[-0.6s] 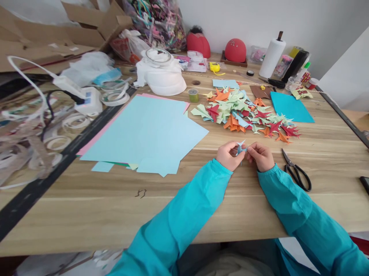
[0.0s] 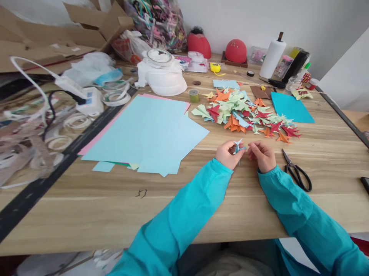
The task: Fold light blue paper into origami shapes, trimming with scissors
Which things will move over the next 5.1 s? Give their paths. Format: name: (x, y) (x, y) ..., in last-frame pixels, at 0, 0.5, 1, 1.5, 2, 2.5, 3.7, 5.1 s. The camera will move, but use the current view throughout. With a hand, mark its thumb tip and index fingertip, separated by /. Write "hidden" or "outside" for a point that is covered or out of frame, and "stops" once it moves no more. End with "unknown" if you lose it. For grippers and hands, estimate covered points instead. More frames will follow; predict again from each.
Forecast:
small light blue origami airplane: (238, 148) (239, 149) (236, 147) (238, 142) (250, 154) (253, 159) (237, 149) (237, 151)
left hand: (246, 150)/(244, 144) (248, 152)/(245, 145) (245, 147)/(240, 142) (248, 149)/(241, 141) (236, 142)/(245, 145) (245, 148)/(248, 149) (246, 151)/(242, 146) (248, 152)/(245, 148)
right hand: (251, 144)/(249, 147) (250, 145)/(249, 151) (246, 147)/(247, 151) (244, 151)/(245, 149) (258, 148)/(257, 147) (259, 151)/(259, 151) (246, 153)/(245, 151) (246, 152)/(245, 152)

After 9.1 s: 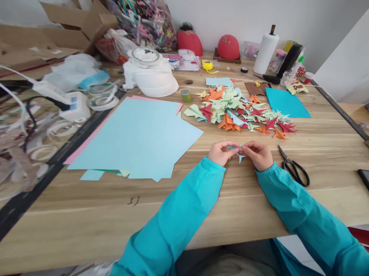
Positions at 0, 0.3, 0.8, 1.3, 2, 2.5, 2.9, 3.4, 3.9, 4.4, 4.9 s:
left hand: (242, 150)/(240, 146) (244, 150)/(241, 148) (241, 146)/(240, 145) (242, 148)/(240, 148) (241, 149)/(240, 150) (236, 142)/(236, 143) (232, 138)/(232, 141) (236, 142)/(235, 142) (239, 143)/(237, 145) (239, 148)/(241, 150) (238, 148)/(239, 149)
right hand: (242, 147)/(242, 148) (241, 148)/(240, 149) (243, 149)/(242, 151) (243, 153)/(239, 152) (242, 153)/(237, 151) (245, 148)/(248, 143) (240, 153)/(244, 142) (238, 156)/(241, 150) (246, 146)/(242, 140) stops

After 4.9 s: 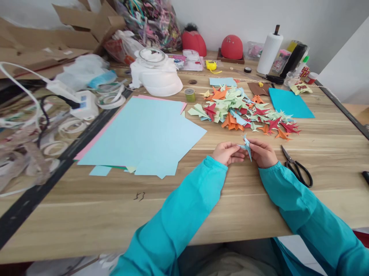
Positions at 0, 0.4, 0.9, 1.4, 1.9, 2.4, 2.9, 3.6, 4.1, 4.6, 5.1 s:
left hand: (241, 147)/(242, 148) (243, 148)/(239, 144) (243, 146)/(238, 144) (241, 149)/(242, 145) (244, 146)/(240, 145) (243, 148)/(234, 146) stops

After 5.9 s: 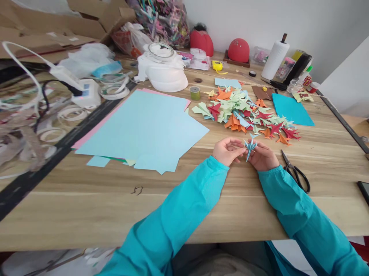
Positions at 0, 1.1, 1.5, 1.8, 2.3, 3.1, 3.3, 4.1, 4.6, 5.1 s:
small light blue origami airplane: (250, 148) (246, 150) (246, 150) (246, 147) (247, 146) (244, 148) (243, 148) (243, 151) (240, 156) (240, 156)
left hand: (248, 149)/(242, 143) (244, 146)/(241, 144) (245, 146)/(241, 143) (239, 145)/(238, 140) (237, 142)/(232, 140) (243, 144)/(240, 139) (244, 144)/(239, 140) (243, 145)/(243, 141) (242, 149)/(246, 147) (240, 149)/(244, 149)
right hand: (254, 146)/(250, 141) (252, 150)/(250, 144) (252, 150)/(250, 144) (252, 149)/(252, 144) (250, 150)/(253, 146) (248, 152)/(249, 148) (250, 149)/(250, 147) (246, 152)/(244, 152) (243, 157)/(240, 157) (243, 158)/(240, 159)

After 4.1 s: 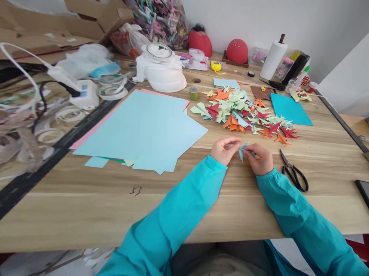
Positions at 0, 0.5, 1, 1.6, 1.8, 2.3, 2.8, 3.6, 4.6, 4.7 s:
small light blue origami airplane: (242, 150) (239, 156) (239, 156) (239, 157) (239, 156) (245, 148) (247, 145) (245, 146) (246, 151) (246, 149)
left hand: (241, 145)/(242, 141) (240, 148)/(244, 147) (239, 149)/(243, 149) (238, 147)/(242, 148) (236, 145)/(241, 145) (239, 149)/(240, 148) (250, 157)/(246, 154) (244, 146)/(240, 139) (246, 153)/(244, 152) (245, 153)/(244, 152)
right hand: (245, 152)/(243, 151) (241, 157)/(239, 157) (241, 157)/(239, 158) (242, 157)/(239, 158) (242, 157)/(240, 158) (249, 148)/(248, 148) (252, 147)/(251, 146) (248, 148)/(249, 147) (246, 153)/(248, 152) (247, 152)/(248, 153)

